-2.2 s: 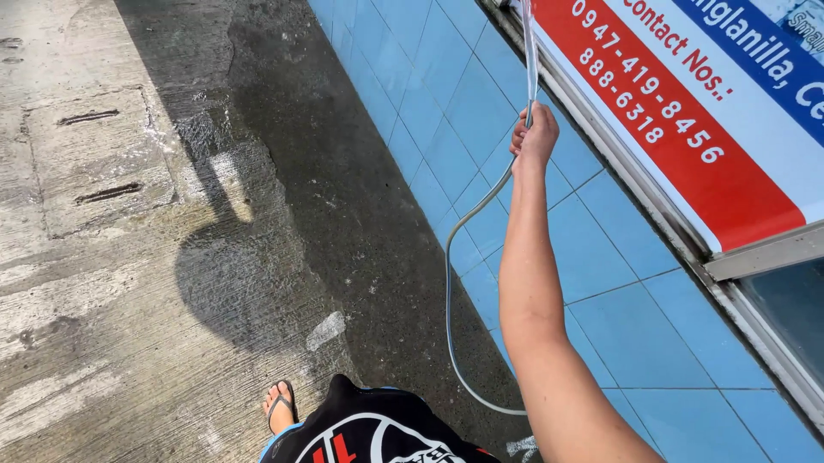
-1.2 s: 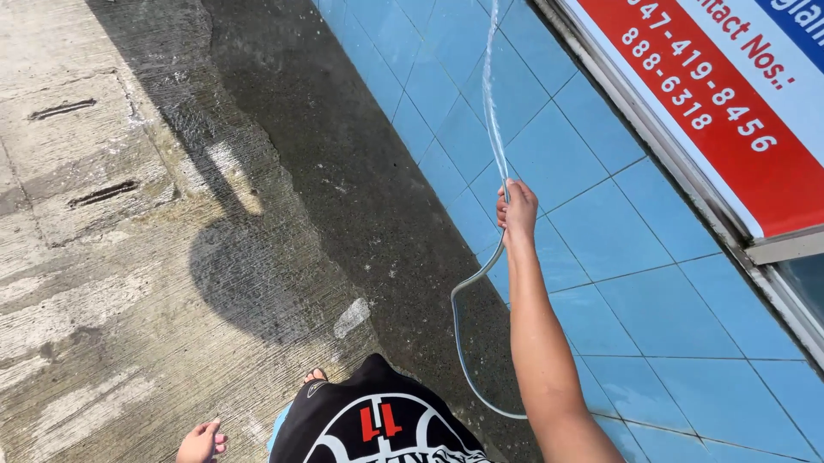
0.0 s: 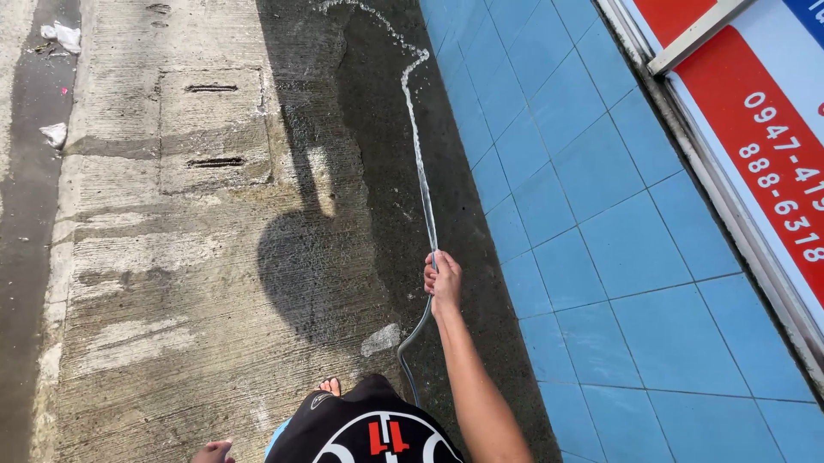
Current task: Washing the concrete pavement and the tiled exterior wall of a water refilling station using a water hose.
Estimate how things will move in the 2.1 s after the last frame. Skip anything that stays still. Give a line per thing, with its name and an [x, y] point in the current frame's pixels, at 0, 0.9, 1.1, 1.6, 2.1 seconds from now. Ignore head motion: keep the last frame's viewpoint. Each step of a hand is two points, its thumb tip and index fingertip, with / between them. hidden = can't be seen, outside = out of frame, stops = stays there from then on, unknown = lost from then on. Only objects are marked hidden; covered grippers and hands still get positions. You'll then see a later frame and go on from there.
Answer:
grey water hose: [411, 338] [405, 350] [392, 350] [386, 359] [400, 370]
left hand: [238, 431]/[237, 444] [233, 431]/[233, 444] [231, 431]/[232, 439] [229, 442]/[230, 456] [223, 461]/outside
right hand: [436, 251]/[427, 261] [403, 268]/[398, 283] [399, 271]/[393, 285] [377, 285]/[374, 300] [389, 293]/[388, 308]

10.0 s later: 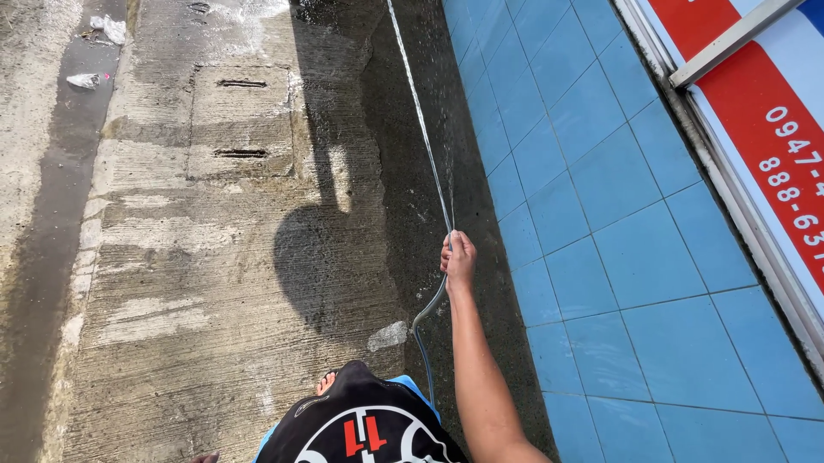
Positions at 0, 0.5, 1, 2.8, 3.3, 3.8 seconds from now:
grey water hose: [424, 313] [425, 311] [426, 356] outside outside outside
right hand: [455, 230]/[444, 242] [447, 229]/[438, 241] [410, 272]/[410, 288] outside outside outside

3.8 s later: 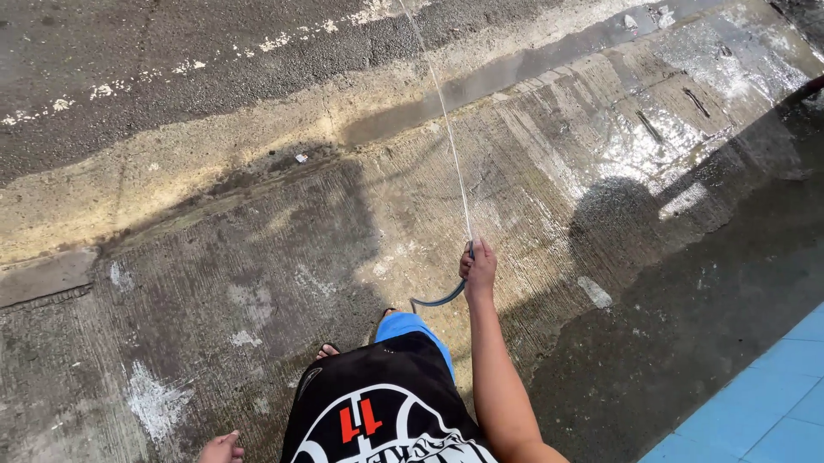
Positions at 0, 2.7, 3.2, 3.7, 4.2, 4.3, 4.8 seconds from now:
right hand: [474, 238]/[465, 247] [493, 249]/[483, 257] [504, 251]/[494, 257] [504, 256]/[496, 261] [511, 257]/[502, 263] [513, 257]/[503, 263] [493, 249]/[488, 255]

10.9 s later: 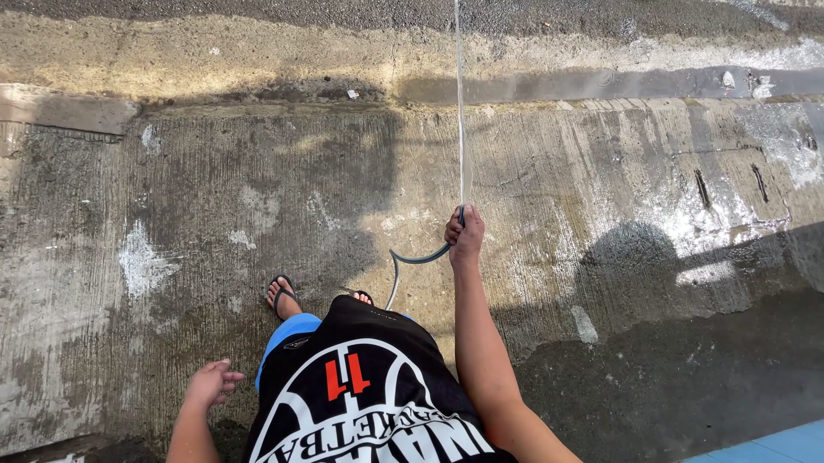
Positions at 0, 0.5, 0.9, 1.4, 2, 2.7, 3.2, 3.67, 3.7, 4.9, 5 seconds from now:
grey water hose: [416, 260] [408, 263] [401, 267] [391, 276] [386, 274] hidden hidden [100, 287] [95, 289] outside outside
left hand: [227, 359]/[231, 360] [228, 361]/[232, 361] [232, 363]/[233, 364] [234, 363]/[238, 364] [242, 365]/[247, 367] [183, 420]/[198, 422] outside outside outside outside outside
right hand: [467, 204]/[455, 214] [451, 204]/[440, 215] [432, 208]/[425, 217] [413, 210]/[407, 224] [391, 204]/[387, 219] [291, 179]/[290, 198] [167, 200]/[174, 219] [39, 212]/[51, 229] [29, 216]/[41, 231] outside outside

